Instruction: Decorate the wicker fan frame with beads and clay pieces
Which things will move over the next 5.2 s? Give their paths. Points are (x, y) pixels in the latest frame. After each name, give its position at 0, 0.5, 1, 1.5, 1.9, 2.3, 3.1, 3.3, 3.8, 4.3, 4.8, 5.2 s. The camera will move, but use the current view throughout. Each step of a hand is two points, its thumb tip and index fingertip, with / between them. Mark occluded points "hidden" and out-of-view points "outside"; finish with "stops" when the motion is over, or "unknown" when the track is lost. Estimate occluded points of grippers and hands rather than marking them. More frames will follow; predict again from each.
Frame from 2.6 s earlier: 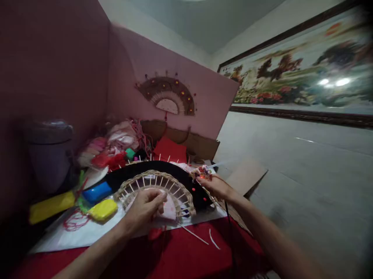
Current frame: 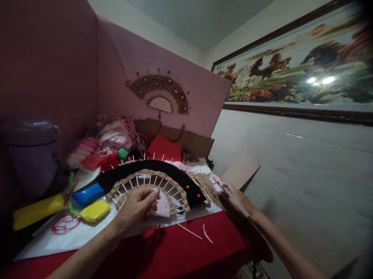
floral-patterned hot glue gun: (224, 188) (241, 207) stops
left hand: (161, 190)/(159, 201) (162, 193)/(159, 189) (178, 171)/(176, 169) (179, 169)/(181, 170) (182, 170)/(184, 172) (183, 170)/(185, 172) (184, 171)/(185, 173) (182, 171)/(186, 174) (180, 174)/(187, 175) (179, 175)/(185, 175) (178, 177)/(186, 176) (179, 180)/(186, 176)
right hand: (221, 190)/(219, 188) (217, 181)/(212, 179) (188, 164)/(188, 174) (190, 172)/(186, 170) (190, 174)/(187, 169) (191, 175)/(186, 168) (191, 175)/(186, 168) (191, 175)/(186, 168) (193, 176)/(186, 167) (192, 177)/(187, 170) stops

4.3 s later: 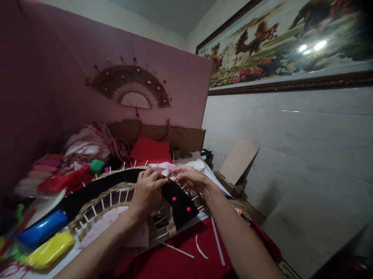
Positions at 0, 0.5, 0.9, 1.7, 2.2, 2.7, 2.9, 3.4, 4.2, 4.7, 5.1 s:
lump of red clay: hidden hidden hidden hidden hidden hidden (129, 229) (124, 230) (118, 232) (105, 222) (107, 225)
small red clay ball: hidden hidden hidden hidden hidden hidden hidden hidden hidden (146, 206) (134, 219)
left hand: (161, 183)/(169, 181) (160, 185)/(170, 181) (162, 188)/(170, 182) (151, 178)/(162, 174) (129, 232)/(125, 243) (125, 258)/(135, 255) (126, 241)/(134, 216) (118, 234)/(128, 214) (120, 240)/(124, 218) (102, 224)/(107, 216) (124, 252)/(128, 249)
right hand: (177, 182)/(171, 174) (174, 184)/(170, 175) (175, 184)/(170, 175) (175, 180)/(171, 174) (189, 160)/(188, 160) (197, 195)/(194, 196) (150, 237)/(144, 233) (122, 237)/(112, 238) (119, 244)/(113, 243) (145, 204)/(147, 210) (130, 221)/(135, 215)

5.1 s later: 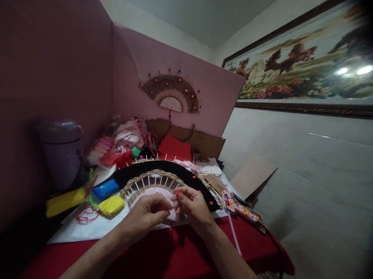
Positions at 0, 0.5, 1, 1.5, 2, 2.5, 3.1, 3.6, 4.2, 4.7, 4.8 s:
lump of red clay: (155, 194) (157, 197) (158, 201) (162, 201) (165, 202) (166, 202) (165, 202) (164, 202) (160, 208) (159, 225) (159, 226)
left hand: (173, 213)/(173, 213) (171, 205)/(170, 207) (163, 200)/(160, 199) (169, 198)/(164, 206) (169, 202)/(169, 191) (170, 202)/(169, 196) (172, 203)/(167, 199) (170, 202)/(166, 199) (167, 214)/(169, 207) (162, 234)/(168, 231) (157, 240)/(165, 236)
right hand: (177, 193)/(176, 192) (167, 207)/(170, 207) (177, 195)/(179, 197) (180, 194)/(182, 200) (171, 203)/(173, 203) (177, 194)/(177, 201) (184, 190)/(185, 195) (180, 192)/(183, 197) (175, 198)/(172, 197) (181, 190)/(175, 200) (178, 193)/(175, 195)

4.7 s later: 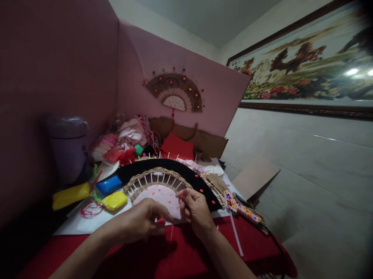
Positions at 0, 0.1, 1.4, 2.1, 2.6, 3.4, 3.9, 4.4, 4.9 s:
floral-patterned hot glue gun: (237, 205) (237, 205) (237, 205) (237, 205) (241, 200) (230, 179) (195, 173) (192, 172) (190, 170)
lump of red clay: (161, 222) (161, 223) (166, 234) stops
small red clay ball: hidden hidden hidden (165, 195) (172, 182) (174, 188) (175, 191) stops
left hand: (165, 230)/(170, 228) (159, 236)/(167, 233) (176, 209)/(173, 218) (171, 195)/(169, 194) (179, 180)/(172, 193) (175, 189)/(176, 189) (173, 192)/(176, 193) stops
right hand: (184, 188)/(178, 197) (181, 191)/(177, 192) (164, 223)/(165, 201) (238, 198)/(234, 192) (243, 206)/(236, 197) (225, 190)/(231, 199) (196, 181)/(203, 190) (195, 179)/(199, 188) (194, 177)/(198, 187)

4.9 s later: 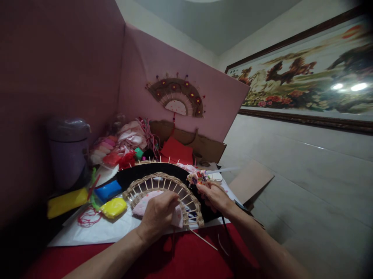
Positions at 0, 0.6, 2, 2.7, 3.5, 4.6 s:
floral-patterned hot glue gun: (197, 179) (197, 179) (202, 179) (237, 188) (232, 203) (241, 203)
left hand: (175, 201)/(179, 202) (175, 201)/(179, 202) (175, 200)/(179, 201) (178, 198)/(176, 201) (177, 195)/(175, 199) (183, 174)/(184, 174)
right hand: (196, 184)/(200, 194) (196, 184)/(200, 194) (200, 180)/(199, 188) (231, 191)/(229, 192) (235, 200)/(232, 192) (197, 166)/(192, 176)

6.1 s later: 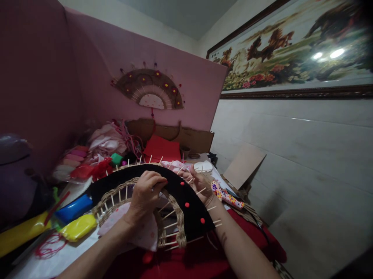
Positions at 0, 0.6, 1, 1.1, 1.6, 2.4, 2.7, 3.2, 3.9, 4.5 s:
left hand: (165, 181)/(168, 182) (167, 182)/(169, 181) (169, 185)/(169, 182) (169, 186)/(169, 182) (163, 181)/(166, 180) (164, 179)/(168, 179) (166, 180)/(167, 182) (159, 181)/(167, 181) (162, 185)/(169, 181) (153, 179)/(160, 177)

